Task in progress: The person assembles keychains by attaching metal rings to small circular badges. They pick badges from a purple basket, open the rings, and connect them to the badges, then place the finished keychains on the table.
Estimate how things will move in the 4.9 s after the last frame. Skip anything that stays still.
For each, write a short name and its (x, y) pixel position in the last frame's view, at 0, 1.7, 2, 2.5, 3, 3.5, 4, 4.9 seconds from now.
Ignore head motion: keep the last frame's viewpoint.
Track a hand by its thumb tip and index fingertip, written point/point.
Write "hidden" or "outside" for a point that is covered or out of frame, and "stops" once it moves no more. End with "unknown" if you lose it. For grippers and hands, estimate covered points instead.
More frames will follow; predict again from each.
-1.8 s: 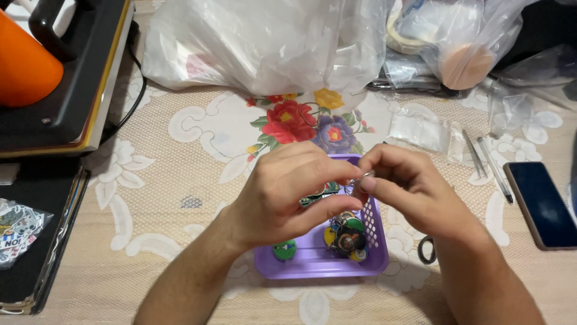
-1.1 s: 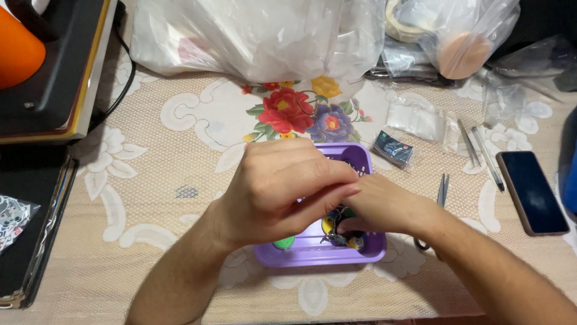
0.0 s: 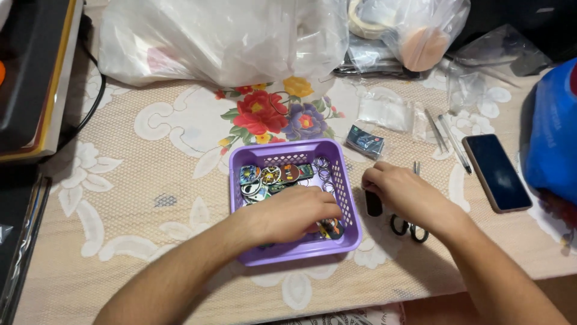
purple plastic basket: (293, 200) (293, 200) (293, 200) (297, 200) (276, 181) stops
bunch of colorful keychains: (330, 227) (385, 195) (376, 194) (332, 176) stops
black rectangular keychain: (373, 202) (379, 188) stops
brown round badge: (289, 172) (289, 172) (289, 172) (289, 172) (289, 172) (269, 163) (270, 162) (264, 167)
left hand: (314, 229)/(330, 221) (383, 192)/(386, 194) (378, 191)/(385, 191) (259, 166)/(274, 161) (234, 152)/(249, 152) (260, 176)/(254, 162) (259, 168)/(261, 162) (270, 171)/(272, 162)
right hand: (371, 191)/(368, 187) (509, 183)/(467, 177) (394, 135)/(379, 142) (338, 176)/(332, 165) (291, 168)/(273, 152) (281, 168)/(274, 162) (275, 164)/(273, 163) (288, 191)/(286, 183)

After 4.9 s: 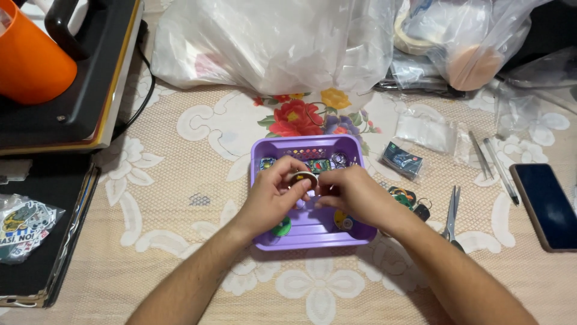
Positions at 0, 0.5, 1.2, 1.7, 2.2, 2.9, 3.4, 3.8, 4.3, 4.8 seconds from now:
brown round badge: (302, 179) (338, 195) (352, 163) (355, 173) (363, 169) (358, 179) (365, 180) (358, 174) (348, 172) (346, 164)
metal key ring: hidden (354, 195) (367, 163) (370, 172) (378, 171) (373, 178) (379, 172) (372, 165) (371, 171) (368, 164)
left hand: (309, 184)/(311, 175) (350, 197)/(358, 184) (360, 167)/(364, 162) (360, 181)/(363, 167) (367, 178)/(378, 165) (366, 191)/(366, 177) (366, 186)/(370, 172) (366, 172)/(367, 164) (365, 177)/(363, 169) (361, 170)/(360, 162)
right hand: (322, 205)/(320, 197) (358, 189)/(355, 185) (374, 163)/(369, 156) (377, 165)/(372, 163) (386, 166)/(381, 159) (380, 173)/(375, 169) (380, 167)/(376, 166) (374, 159)/(377, 159) (376, 166)/(380, 160) (375, 161)/(376, 155)

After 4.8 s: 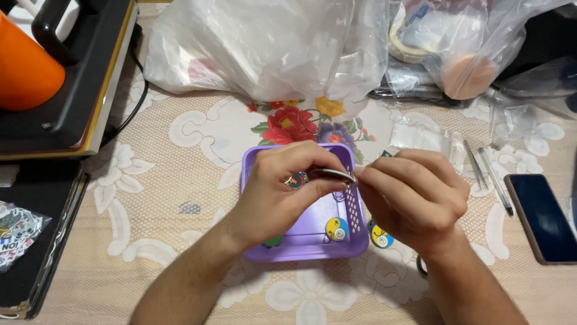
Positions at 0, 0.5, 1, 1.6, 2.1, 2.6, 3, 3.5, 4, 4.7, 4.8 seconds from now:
brown round badge: (333, 177) (334, 179) (351, 203) (341, 196) (342, 198) (343, 174) (344, 180) (392, 204) (385, 234) (395, 247) (395, 247)
metal key ring: (354, 179) (354, 186) (364, 193) (362, 193) (365, 191) (349, 166) (353, 173) (421, 198) hidden hidden hidden
left hand: (347, 185)/(345, 177) (348, 188)/(345, 174) (346, 208)/(356, 214) (353, 205)/(351, 204) (354, 205)/(352, 207) (345, 176)/(341, 157) (343, 172)/(350, 158) (362, 216)/(362, 202) (255, 190)/(255, 185) (259, 202)/(245, 160) (257, 201)/(247, 160)
right hand: (361, 176)/(362, 170) (361, 186)/(358, 177) (371, 181)/(369, 181) (367, 184)/(366, 181) (369, 179)/(368, 180) (364, 207)/(359, 166) (363, 202)/(362, 151) (413, 209)/(419, 194) (395, 217)/(393, 209) (412, 185)/(418, 173) (409, 187)/(415, 174)

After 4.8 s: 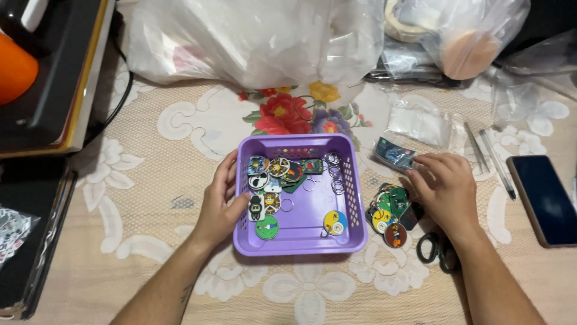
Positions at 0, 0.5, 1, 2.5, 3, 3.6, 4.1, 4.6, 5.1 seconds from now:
black, red and yellow round badge: (293, 172) (293, 172) hidden (288, 160) (298, 170) (325, 151) (335, 171) (338, 174) (340, 183)
metal key ring: hidden hidden hidden hidden (331, 172) (359, 154) (363, 168) (364, 176) (364, 185)
left hand: (250, 194)/(239, 151) (248, 186)/(248, 170) (294, 181)/(299, 174) (294, 163)/(299, 147) (309, 171)/(299, 154) (335, 149)/(337, 135) (343, 177)/(343, 154) (348, 185)/(349, 161) (352, 200)/(341, 182)
right hand: (409, 174)/(414, 160) (409, 178)/(411, 167) (316, 180)/(306, 169) (312, 194)/(315, 189) (334, 178)/(335, 167) (369, 158)/(365, 139) (369, 166)/(369, 153) (368, 174)/(374, 165) (370, 182)/(372, 176)

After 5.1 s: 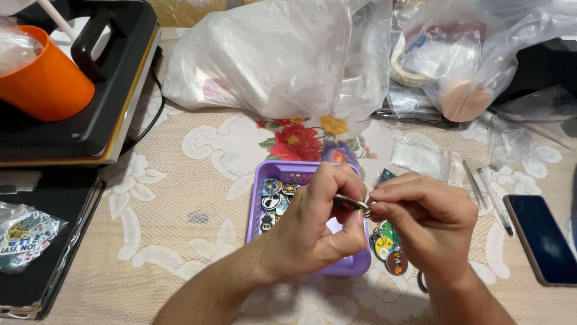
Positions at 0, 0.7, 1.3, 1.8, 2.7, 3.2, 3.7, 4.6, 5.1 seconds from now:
black, red and yellow round badge: (351, 202) (354, 191) (351, 189) (355, 200) (378, 215) (388, 213) (387, 243) hidden hidden
metal key ring: (370, 207) (372, 193) (372, 204) (376, 210) (389, 205) (405, 201) hidden hidden hidden
left hand: (360, 217)/(352, 201) (357, 194)/(363, 186) (363, 194)/(366, 190) (367, 208)/(369, 196) (366, 224)/(379, 224) (376, 225)/(389, 225) (372, 223)/(374, 213) (299, 233)/(299, 220) (304, 233)/(298, 226)
right hand: (376, 204)/(377, 200) (377, 199)/(379, 177) (378, 194)/(378, 194) (381, 199)/(375, 191) (383, 199)/(389, 205) (397, 199)/(397, 200) (399, 235)/(400, 242) (333, 213)/(328, 213) (339, 254)/(338, 243)

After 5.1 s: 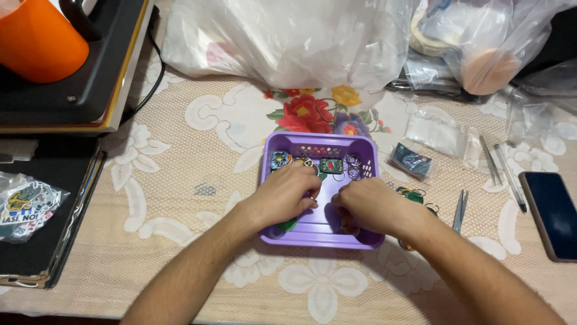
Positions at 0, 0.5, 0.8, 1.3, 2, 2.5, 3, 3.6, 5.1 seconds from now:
yellow and blue round keychain: (350, 223) (346, 211) (409, 216) (409, 223) (408, 232) stops
metal key ring: hidden (326, 183) (330, 185) (333, 182) (350, 181) (353, 169) (370, 160) (390, 154) (396, 161)
black round badge with white rim: hidden hidden hidden hidden hidden hidden (351, 152) (368, 143) (381, 160)
left hand: (315, 206)/(309, 199) (333, 184)/(325, 190) (335, 186)/(329, 195) (334, 187)/(338, 191) (308, 180)/(310, 175) (299, 185)/(306, 175) (353, 152)/(360, 150) (378, 145)/(352, 131) (388, 171)/(393, 152)
right hand: (349, 227)/(349, 216) (343, 204)/(334, 202) (405, 217)/(401, 217) (342, 195)/(335, 178) (356, 187)/(348, 173) (352, 173)/(347, 163) (375, 163)/(367, 150) (397, 159)/(398, 147) (403, 162)/(398, 154)

